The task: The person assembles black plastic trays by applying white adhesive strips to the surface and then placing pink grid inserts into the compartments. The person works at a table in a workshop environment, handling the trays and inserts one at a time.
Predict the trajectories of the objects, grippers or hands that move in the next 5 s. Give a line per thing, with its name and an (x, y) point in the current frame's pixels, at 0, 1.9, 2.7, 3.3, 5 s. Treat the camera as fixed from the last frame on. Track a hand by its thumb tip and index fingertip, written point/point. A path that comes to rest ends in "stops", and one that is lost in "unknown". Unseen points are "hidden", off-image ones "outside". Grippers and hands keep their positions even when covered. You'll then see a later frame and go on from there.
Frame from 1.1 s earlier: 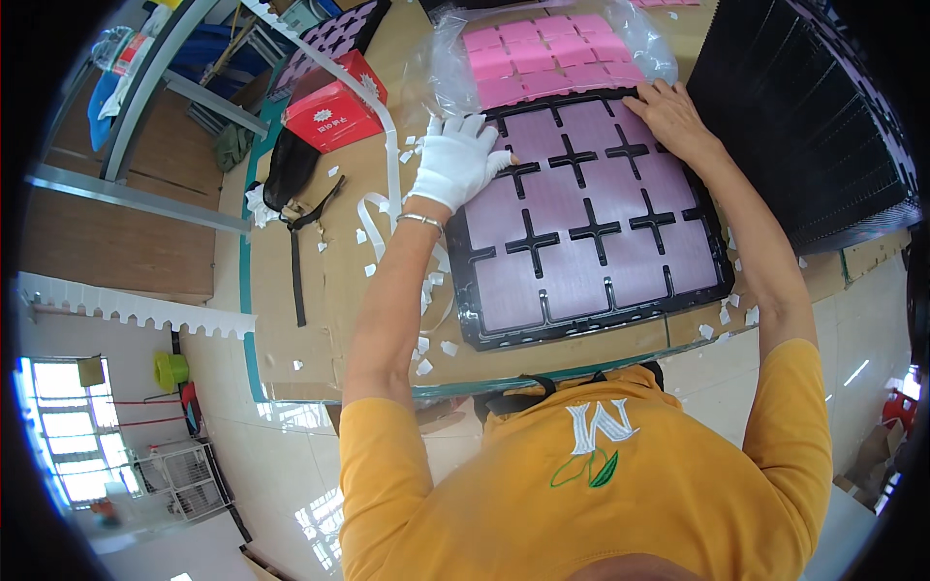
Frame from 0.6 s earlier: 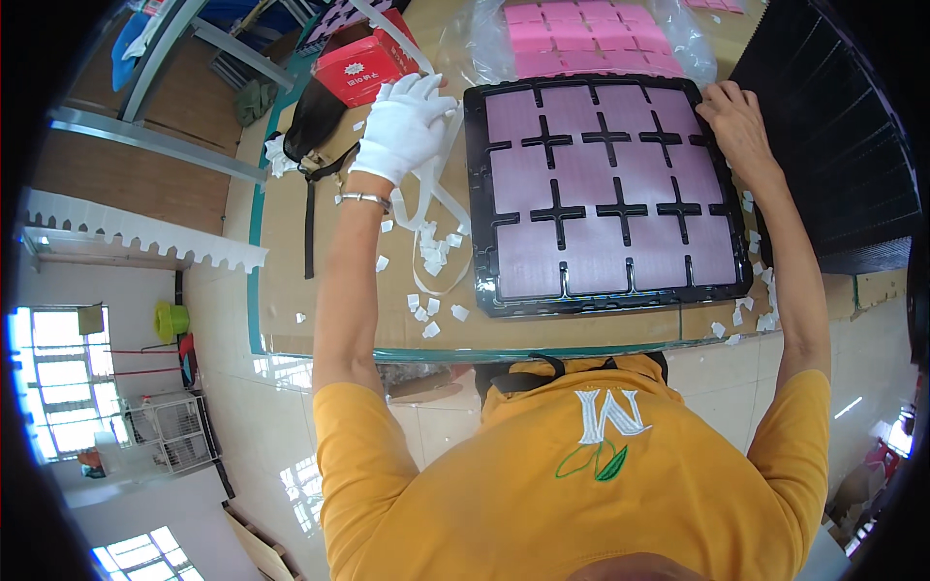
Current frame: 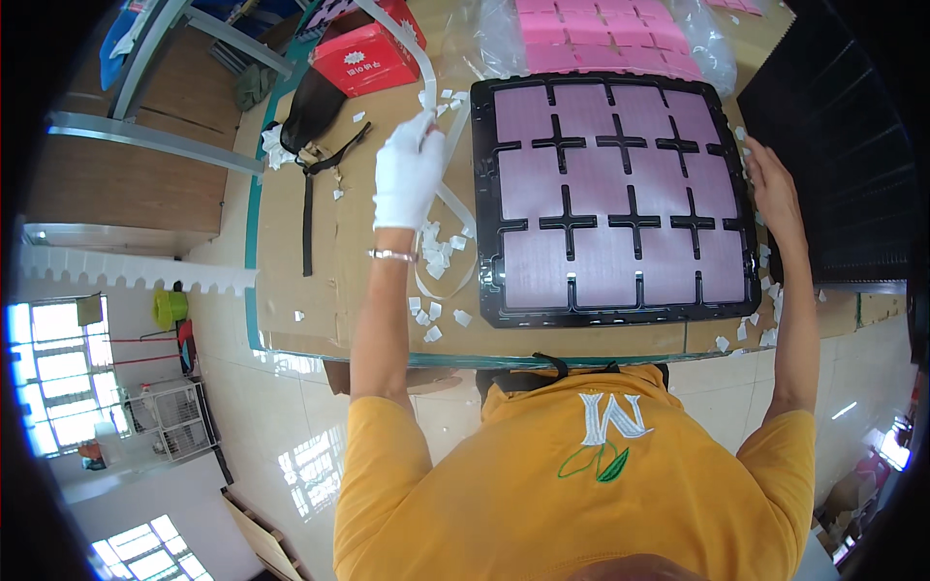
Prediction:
black tray with pink insert: (616, 196) (615, 203) (887, 155) hidden hidden
white strip of adhesive tabs: (421, 61) (449, 32) stops
left hand: (435, 137)/(433, 119) (474, 210)/(467, 198) outside unknown
right hand: (752, 161)/(746, 139) (757, 195)/(751, 186) unknown

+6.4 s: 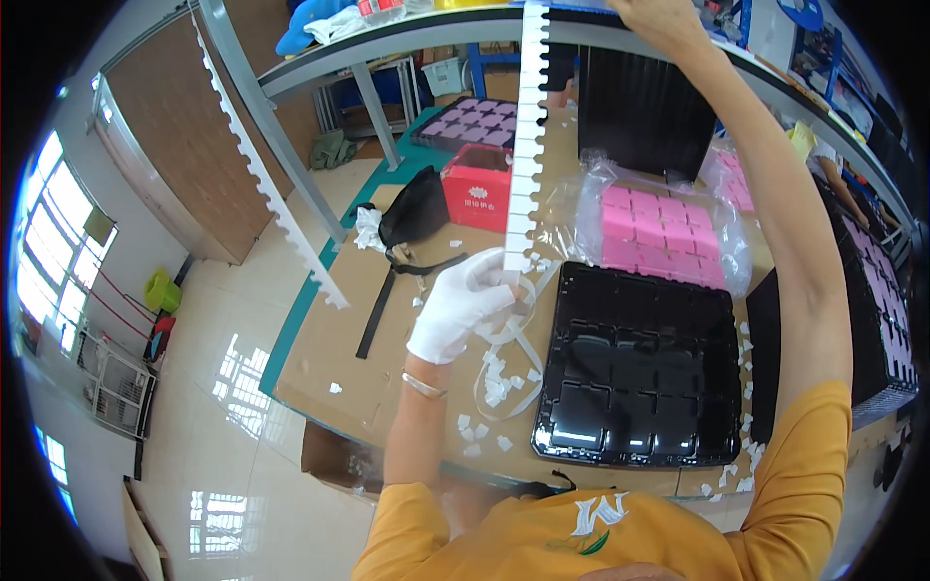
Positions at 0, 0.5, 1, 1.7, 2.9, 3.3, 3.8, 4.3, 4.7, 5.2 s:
white strip of adhesive tabs: (519, 232) (576, 248) (573, 235) (589, 238) (563, 228) (566, 223) (563, 223) (560, 222) (566, 210) (522, 206)
small white adhesive tab: hidden hidden hidden (586, 271) (597, 299) stops
small white adhesive tab: hidden hidden hidden hidden hidden (563, 244) (581, 418) stops
small white adhesive tab: hidden hidden hidden hidden hidden hidden hidden hidden (561, 233) (738, 328)
left hand: (524, 292)/(528, 252) (571, 295)/(571, 280) (569, 291)/(570, 277) (574, 275)/(569, 269) (560, 258)/(564, 254) (553, 257)/(554, 247) (546, 236)/(554, 231) (556, 248)/(564, 259) (548, 252)/(548, 244) (528, 238)/(527, 236)
right hand: outside (604, 244)/(600, 239) (580, 271)/(578, 272) (593, 268)/(594, 275) (590, 260)/(596, 254) (571, 241)/(572, 249) (589, 413)/(595, 412) (598, 265)/(606, 247) (564, 235)/(570, 238) (742, 323)/(745, 317)

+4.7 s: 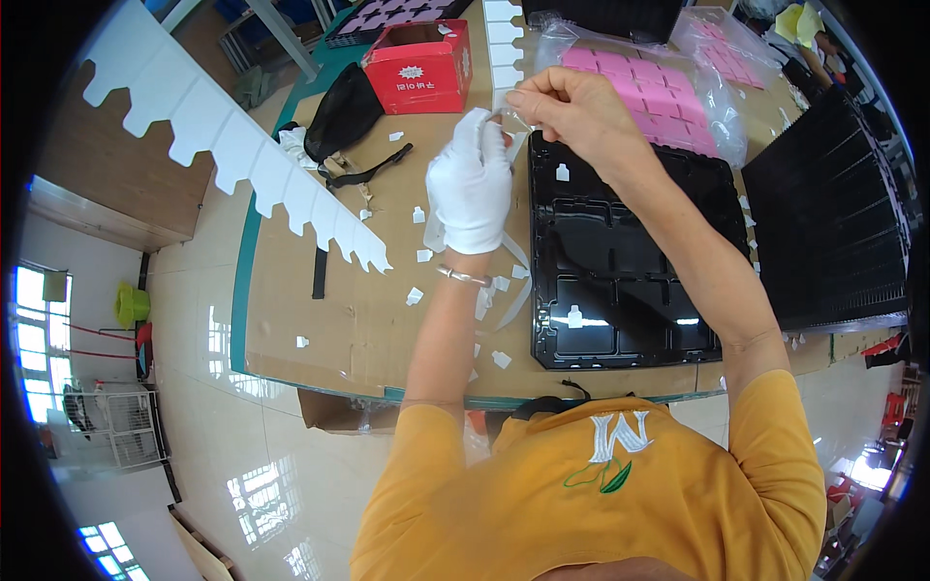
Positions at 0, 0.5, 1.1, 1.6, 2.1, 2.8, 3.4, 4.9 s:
white strip of adhesive tabs: (504, 73) (469, 78) (494, 79) (497, 56) (552, 170) stops
small white adhesive tab: (506, 99) (732, 195) (718, 196) stops
small white adhesive tab: hidden hidden hidden (501, 79) (752, 315) (736, 311) stops
left hand: (493, 126)/(490, 116) (463, 114)/(461, 113) (488, 127)/(488, 122) (489, 128)/(477, 114) (395, 117)/(360, 107) (549, 320)/(537, 303) (543, 305)/(539, 284) (501, 318)/(505, 310)
right hand: (510, 100)/(517, 104) (734, 188)/(737, 182) (669, 128)/(670, 120) (510, 74)/(521, 85) (749, 306)/(754, 303) (740, 331)/(737, 311) (739, 319)/(735, 301) (753, 325)/(742, 305)

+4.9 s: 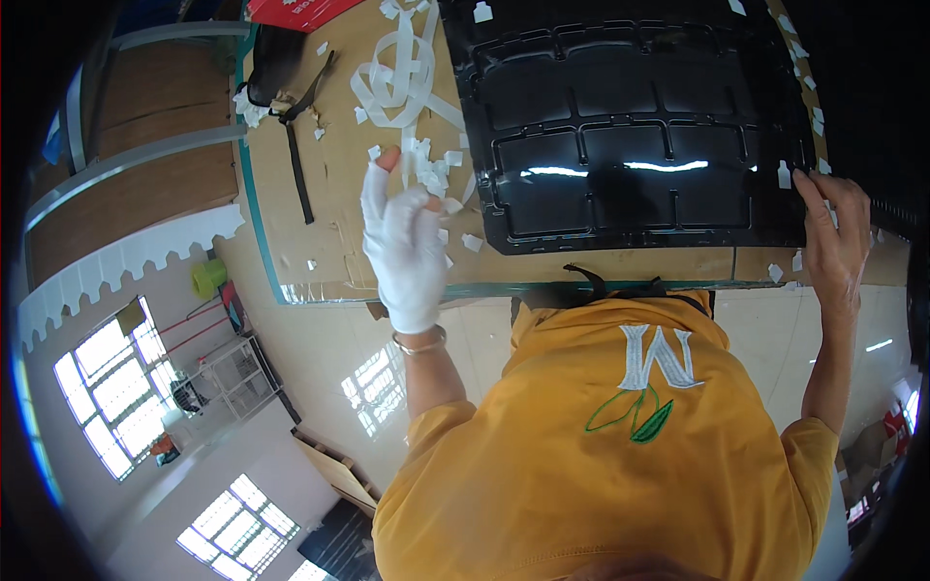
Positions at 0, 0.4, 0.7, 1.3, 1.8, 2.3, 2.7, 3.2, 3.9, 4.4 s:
small white adhesive tab: hidden (532, 194) (528, 185) (522, 175) (526, 177) (526, 177) (525, 170) (528, 172) hidden hidden
left hand: (444, 205)/(441, 198) (514, 192)/(512, 179) (524, 191)/(483, 129) (527, 179)/(456, 123) (524, 206)/(459, 144) (508, 156)/(442, 106) (498, 173)/(491, 154) (504, 168)/(503, 160) (444, 23)/(436, 1) outside
right hand: (818, 204)/(799, 171) (808, 196)/(786, 162) (808, 199)/(787, 166) (811, 189)/(802, 154) (808, 146)/(809, 123) stops

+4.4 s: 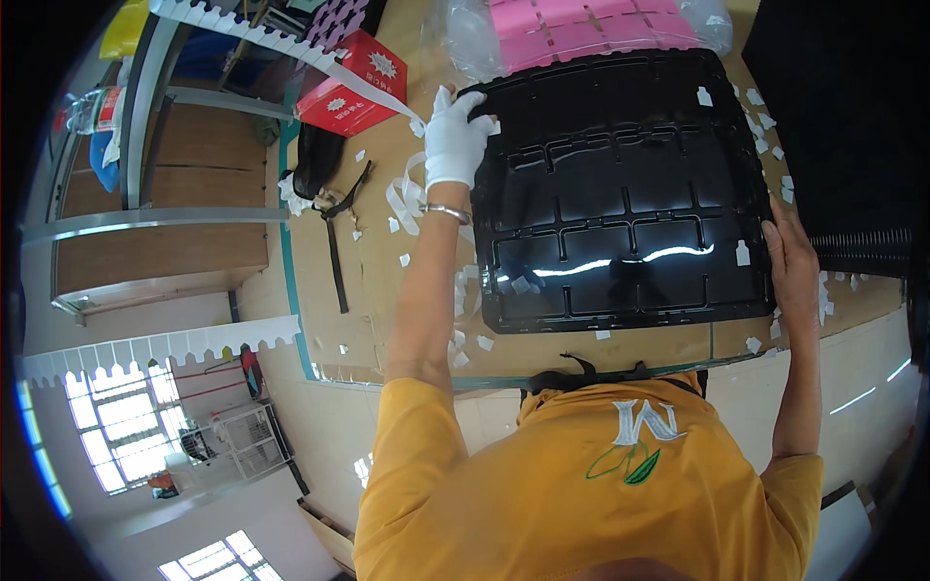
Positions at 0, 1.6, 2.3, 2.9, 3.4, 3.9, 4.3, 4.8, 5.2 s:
left hand: (491, 122)/(476, 95) (425, 180)/(425, 171) (485, 126)/(479, 118) (468, 123)/(468, 114) (481, 126)/(483, 110) (485, 121)/(484, 113) (437, 173)/(426, 168) (678, 92)/(674, 73) (684, 97)/(679, 83)

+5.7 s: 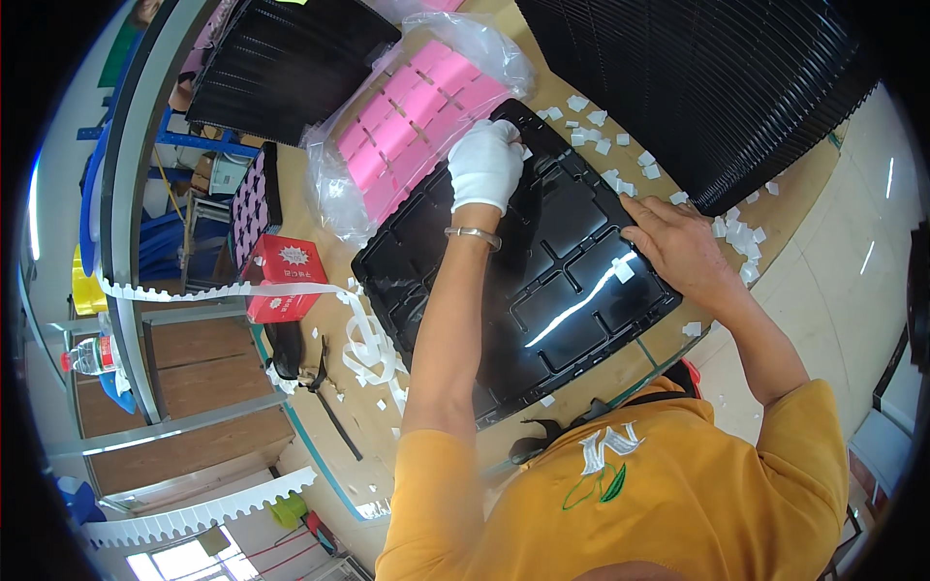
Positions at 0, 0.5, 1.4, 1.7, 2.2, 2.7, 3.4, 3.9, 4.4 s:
left hand: (515, 147)/(509, 137) (518, 158)/(520, 151) (386, 414)/(379, 402) (391, 396)/(386, 384) (398, 387)/(390, 371) (399, 386)/(392, 371) (350, 240)/(347, 230) (388, 191)/(370, 184) (318, 162)/(321, 151)
right hand: (631, 234)/(630, 200) (626, 232)/(627, 199) (643, 264)/(640, 252) (643, 262)/(637, 253) (635, 248)/(636, 246) (695, 276)/(686, 277) (489, 69)/(483, 65) (492, 93)/(498, 66) (426, 119)/(395, 86)

